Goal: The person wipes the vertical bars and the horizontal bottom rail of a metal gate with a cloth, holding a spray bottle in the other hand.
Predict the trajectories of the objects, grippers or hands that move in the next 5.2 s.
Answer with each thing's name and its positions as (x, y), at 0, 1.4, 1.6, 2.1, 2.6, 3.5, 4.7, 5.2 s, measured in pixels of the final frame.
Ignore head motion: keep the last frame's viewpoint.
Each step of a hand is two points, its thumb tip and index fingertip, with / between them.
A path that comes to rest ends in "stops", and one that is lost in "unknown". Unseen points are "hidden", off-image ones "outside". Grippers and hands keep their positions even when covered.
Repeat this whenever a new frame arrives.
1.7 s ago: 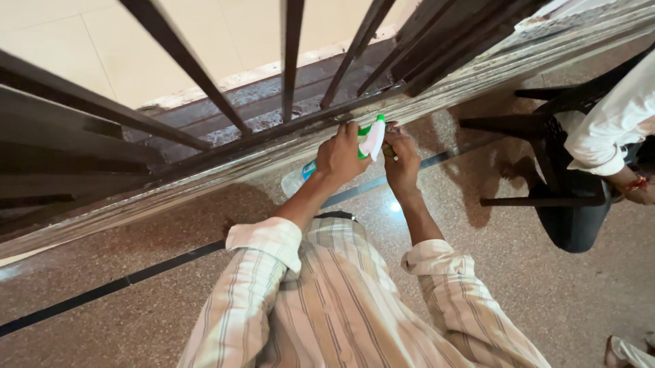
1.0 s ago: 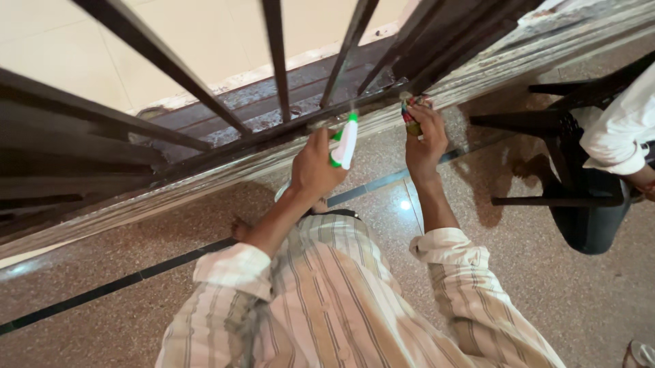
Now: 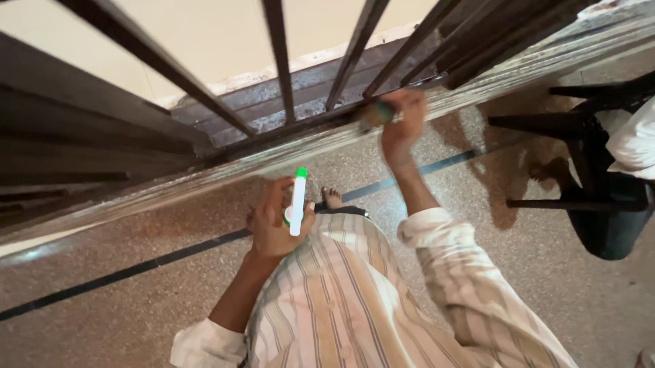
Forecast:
white and green spray bottle: (296, 208) (299, 208) (300, 212) (299, 213) (305, 223) (298, 222) (317, 222) (325, 224)
multicoloured cloth: (377, 113) (390, 100) (388, 95) (317, 120) (295, 134) (456, 90) (430, 112) (389, 104)
left hand: (309, 208)/(294, 181) (313, 210)/(297, 175) (313, 211)/(298, 177) (310, 215)/(295, 180) (316, 222)/(302, 191) (311, 226)/(297, 192) (328, 223)/(317, 189) (335, 225)/(328, 188)
right hand: (395, 108)/(388, 101) (386, 112)/(384, 106) (381, 111)/(384, 93) (330, 122)/(320, 114) (304, 155)/(294, 147) (454, 98)/(461, 87) (441, 122)/(442, 89) (393, 107)/(402, 93)

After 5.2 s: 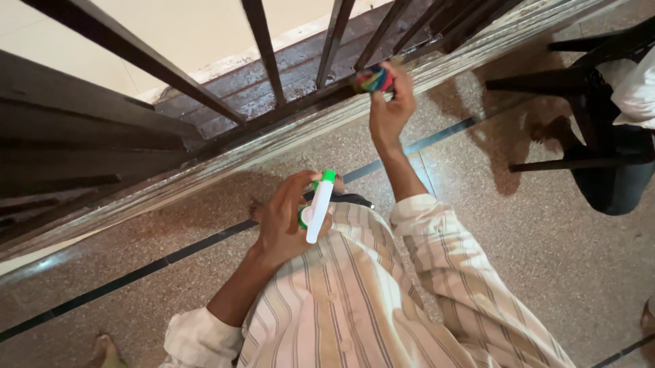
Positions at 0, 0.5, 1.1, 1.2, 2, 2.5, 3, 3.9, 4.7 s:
white and green spray bottle: (317, 212) (319, 212) (304, 214) (307, 213) (301, 214) (300, 217) (304, 220) (306, 220) (298, 220)
multicoloured cloth: (375, 80) (255, 130) (369, 76) (316, 103) (385, 61) (256, 134) (358, 97) outside outside
left hand: (328, 211)/(316, 175) (331, 213)/(316, 174) (320, 213)/(305, 174) (319, 212)/(305, 175) (317, 214)/(298, 177) (314, 216)/(296, 180) (319, 220)/(301, 184) (319, 222)/(302, 184) (314, 217)/(292, 182)
right hand: (379, 83)/(387, 66) (269, 133)/(267, 123) (364, 86)/(364, 64) (316, 109)/(316, 99) (376, 73)/(380, 46) (275, 138)/(265, 132) (347, 104)/(365, 76) outside outside

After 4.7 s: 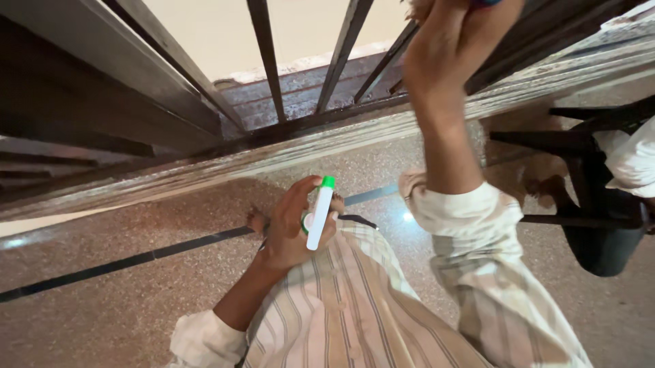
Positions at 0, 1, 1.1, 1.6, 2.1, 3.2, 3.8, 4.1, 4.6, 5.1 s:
multicoloured cloth: (481, 3) outside outside (371, 97) (464, 10) (355, 82) (368, 58) (337, 100) (371, 6) (335, 98)
left hand: (332, 217)/(319, 179) (332, 217)/(319, 179) (335, 215)/(322, 177) (332, 219)/(316, 185) (333, 221)/(319, 184) (326, 226)/(310, 188) stops
right hand: outside outside outside (366, 85)/(370, 80) (442, 9)/outside (333, 74)/(336, 65) (381, 68)/(367, 48) (335, 105)/(338, 86) outside (325, 108)/(339, 79)

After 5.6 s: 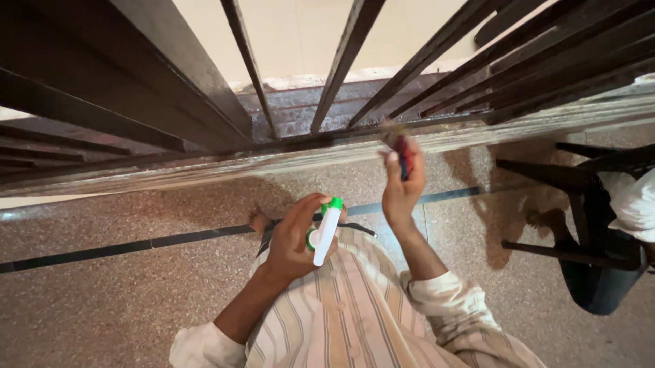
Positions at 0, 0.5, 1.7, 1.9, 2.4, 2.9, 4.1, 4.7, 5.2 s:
white and green spray bottle: (324, 235) (327, 238) (328, 225) (315, 223) (318, 231) (324, 231) (298, 220) (298, 224) (290, 220)
multicoloured cloth: (399, 148) (362, 136) (360, 187) (362, 196) (359, 213) (387, 178) (373, 113) (365, 108) (372, 111)
left hand: (335, 239)/(326, 198) (338, 245)/(329, 201) (344, 237)/(346, 200) (335, 235)/(339, 194) (337, 244)/(344, 205) (342, 238)/(343, 198) (299, 233)/(316, 180) (302, 239)/(324, 190) (311, 225)/(314, 181)
right hand: (389, 156)/(396, 139) (373, 151)/(365, 112) (367, 188)/(373, 180) (372, 196)/(382, 171) (353, 220)/(355, 204) (389, 202)/(386, 184) (373, 141)/(367, 120) (368, 144)/(360, 119) (378, 142)/(370, 113)

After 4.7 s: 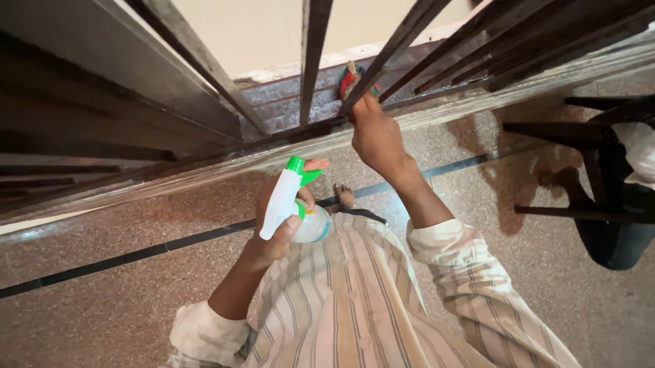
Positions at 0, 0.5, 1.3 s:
white and green spray bottle: (292, 206) (285, 204) (257, 196)
multicoloured cloth: (355, 84) (362, 86) (368, 89)
left hand: (295, 220)/(316, 170) (308, 208)/(306, 163) (285, 213)/(265, 149)
right hand: (362, 121)/(350, 96) (371, 118)/(361, 89) (374, 116)/(364, 83)

